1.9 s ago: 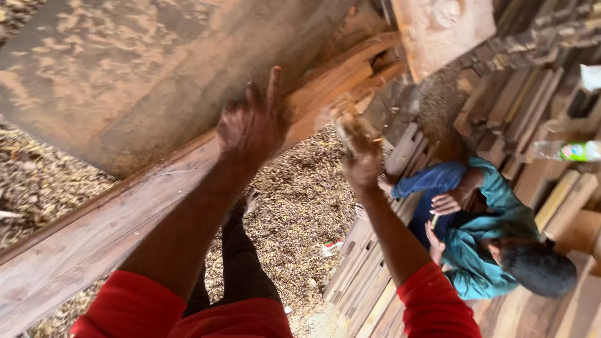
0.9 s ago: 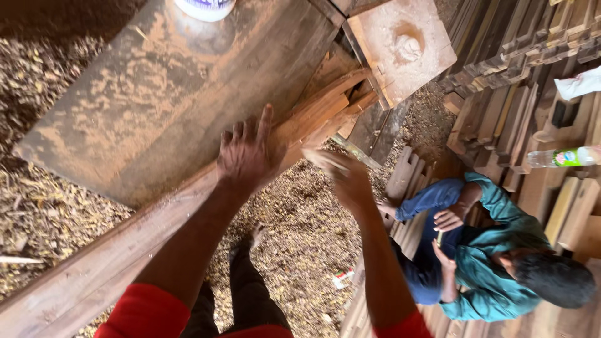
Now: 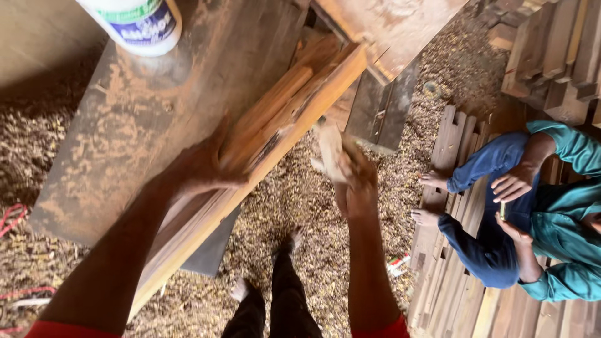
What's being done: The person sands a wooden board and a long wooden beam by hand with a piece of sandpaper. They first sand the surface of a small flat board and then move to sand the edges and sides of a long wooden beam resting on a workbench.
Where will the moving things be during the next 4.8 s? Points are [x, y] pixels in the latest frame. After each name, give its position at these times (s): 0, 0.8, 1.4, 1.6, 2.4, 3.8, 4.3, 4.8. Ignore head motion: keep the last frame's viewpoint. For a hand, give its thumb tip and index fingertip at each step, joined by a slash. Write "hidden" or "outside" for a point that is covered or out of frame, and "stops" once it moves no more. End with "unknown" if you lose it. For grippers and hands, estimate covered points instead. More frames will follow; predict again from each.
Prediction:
long wooden beam: [188, 221] [180, 231] [185, 228] [184, 228] [195, 218] [232, 201] [216, 228] [204, 244]
piece of sandpaper: [332, 152] [300, 150] [277, 185] [305, 167] [351, 172] [385, 177] [411, 172] [387, 153]
left hand: [252, 184]/[226, 108] [248, 186]/[224, 106] [247, 190]/[224, 109] [246, 187]/[221, 109] [245, 183]/[225, 102] [232, 218]/[240, 171] [233, 247]/[233, 200] [220, 229]/[232, 204]
right hand: [345, 158]/[343, 138] [303, 152]/[297, 138] [280, 185]/[277, 175] [302, 179]/[305, 153] [372, 179]/[357, 165] [364, 191]/[369, 184] [414, 178]/[412, 173] [391, 145]/[392, 138]

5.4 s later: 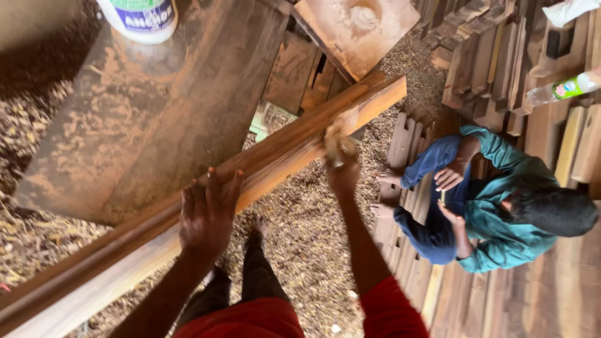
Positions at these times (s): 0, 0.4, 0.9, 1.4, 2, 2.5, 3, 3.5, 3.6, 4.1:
long wooden beam: [208, 197] [213, 203] [200, 213] [203, 211] [203, 199] [212, 196] [210, 196] [213, 191] [213, 192] [206, 194]
piece of sandpaper: [335, 141] [371, 136] [364, 102] [322, 127] [340, 136] [357, 147] [345, 128] [353, 149] [369, 129] [319, 139]
left hand: [221, 193]/[236, 168] [233, 204]/[244, 181] [237, 201]/[248, 182] [237, 199]/[247, 178] [221, 192]/[239, 169] [217, 188]/[238, 167] [221, 189]/[237, 169] [218, 189]/[237, 168] [218, 189]/[237, 169] [223, 189]/[238, 168]
right hand: [326, 148]/[336, 136] [373, 148]/[361, 136] [355, 94]/[366, 97] [312, 126]/[320, 126] [342, 148]/[343, 131] [359, 146]/[349, 133] [355, 136]/[345, 126] [348, 148]/[349, 140] [359, 128]/[359, 124] [326, 136]/[325, 142]

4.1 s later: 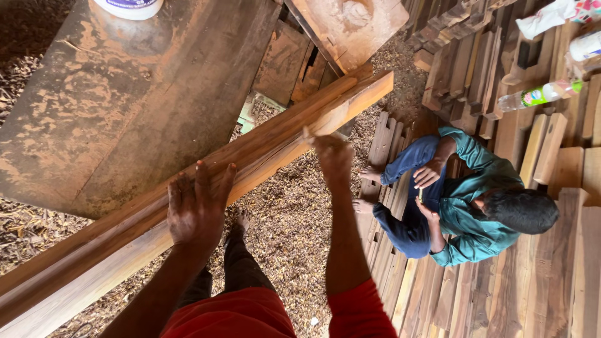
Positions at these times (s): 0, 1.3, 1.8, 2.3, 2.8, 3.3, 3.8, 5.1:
long wooden beam: [197, 188] [189, 195] [189, 199] [177, 208] [179, 213] [178, 217] [187, 201] [186, 202]
piece of sandpaper: [312, 137] [262, 174] [292, 174] [256, 186] [277, 208] [311, 123] [344, 148] [304, 156]
left hand: [215, 183]/[231, 163] [211, 181]/[211, 160] [181, 218]/[179, 179] [147, 239]/[152, 208] [151, 227]/[160, 209] [155, 236]/[166, 216] [139, 223]/[153, 203] [150, 232]/[160, 206]
right hand: [318, 134]/[317, 140] [263, 170]/[263, 172] [294, 179]/[294, 159] [248, 198]/[262, 183] [269, 208]/[269, 200] [305, 120]/[318, 126] [338, 151]/[340, 133] [304, 150]/[305, 155]

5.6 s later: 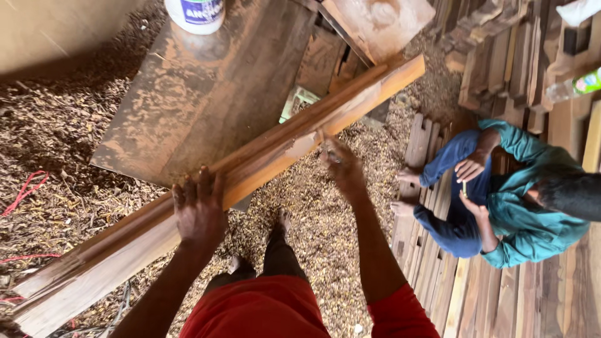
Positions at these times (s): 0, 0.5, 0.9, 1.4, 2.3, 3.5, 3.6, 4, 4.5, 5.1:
long wooden beam: [237, 174] [237, 177] [229, 183] [229, 181] [235, 180] [243, 178] [244, 172] [240, 173] [231, 170] [227, 167]
piece of sandpaper: [326, 146] [350, 136] [312, 147] [332, 147] [303, 165] [309, 171] [293, 177] [320, 153] [300, 136] [339, 131]
left hand: [213, 207]/[219, 174] [214, 200]/[220, 168] [212, 199]/[221, 176] [213, 203]/[221, 176] [215, 200]/[220, 175] [217, 209]/[218, 180] [213, 201]/[218, 173] [213, 204]/[216, 167] [210, 195]/[213, 158] [214, 203]/[214, 165]
right hand: [324, 156]/[326, 139] [349, 130]/[348, 135] [313, 141]/[313, 147] [324, 152]/[330, 139] [304, 158]/[303, 161] [294, 178]/[302, 166] [301, 183]/[294, 176] [309, 156]/[319, 140] [324, 141]/[296, 133] [332, 145]/[329, 123]

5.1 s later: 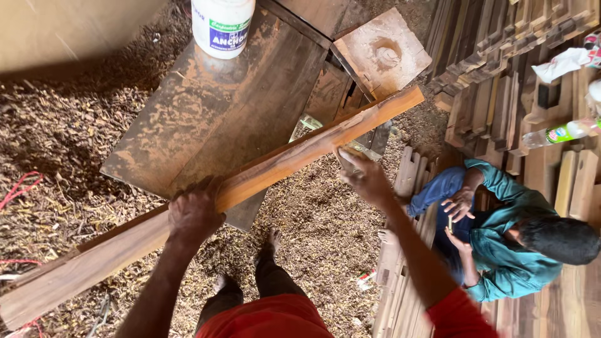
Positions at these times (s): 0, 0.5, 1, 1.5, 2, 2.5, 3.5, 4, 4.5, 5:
long wooden beam: [235, 185] [237, 190] [235, 190] [247, 175] [250, 192] [209, 191] [237, 192] [220, 189] [242, 184] [257, 195]
piece of sandpaper: [346, 160] [337, 154] [268, 186] [285, 252] [263, 253] [215, 244] [168, 234] [51, 291] [251, 203] [221, 191]
left hand: [219, 220]/[222, 182] [223, 216]/[224, 178] [238, 210]/[216, 163] outside [18, 299]/[22, 294] outside/[11, 247] [72, 255]/[91, 267] [48, 252]/[79, 255] [52, 251]/[79, 252] [64, 266]/[86, 267]
right hand: [338, 173]/[337, 152] [324, 151]/[327, 149] [273, 169]/[274, 174] [276, 262]/[261, 252] [277, 273]/[271, 257] [207, 268]/[212, 243] [175, 230]/[178, 212] [50, 305]/[56, 280] [258, 211]/[252, 190] [222, 217]/[212, 187]

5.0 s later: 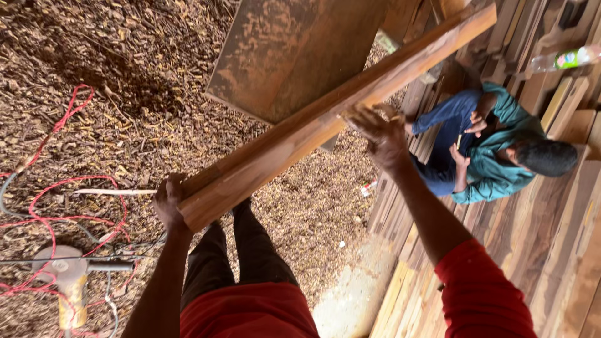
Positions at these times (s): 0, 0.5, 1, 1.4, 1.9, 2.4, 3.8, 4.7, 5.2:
long wooden beam: [329, 117] [331, 113] [330, 116] [334, 112] [331, 112] [337, 120] [368, 89] [351, 97] [341, 97]
piece of sandpaper: [357, 120] [359, 97] [334, 123] [347, 133] [276, 156] [283, 233] [362, 180] [367, 175] [358, 173]
left hand: [167, 181]/[178, 181] [165, 178]/[179, 179] [168, 175]/[183, 179] [173, 172]/[181, 189] [178, 169]/[189, 172] [214, 138]/[221, 122] [284, 109]/[296, 97] [290, 134]/[304, 114] [278, 125]/[280, 116]
right hand: [359, 143]/[347, 116] [371, 105]/[352, 87] [333, 134]/[325, 122] [350, 133]/[346, 127] [280, 160]/[285, 150] [297, 228]/[295, 216] [367, 181]/[363, 175] [368, 177]/[365, 170] [362, 176]/[358, 168]

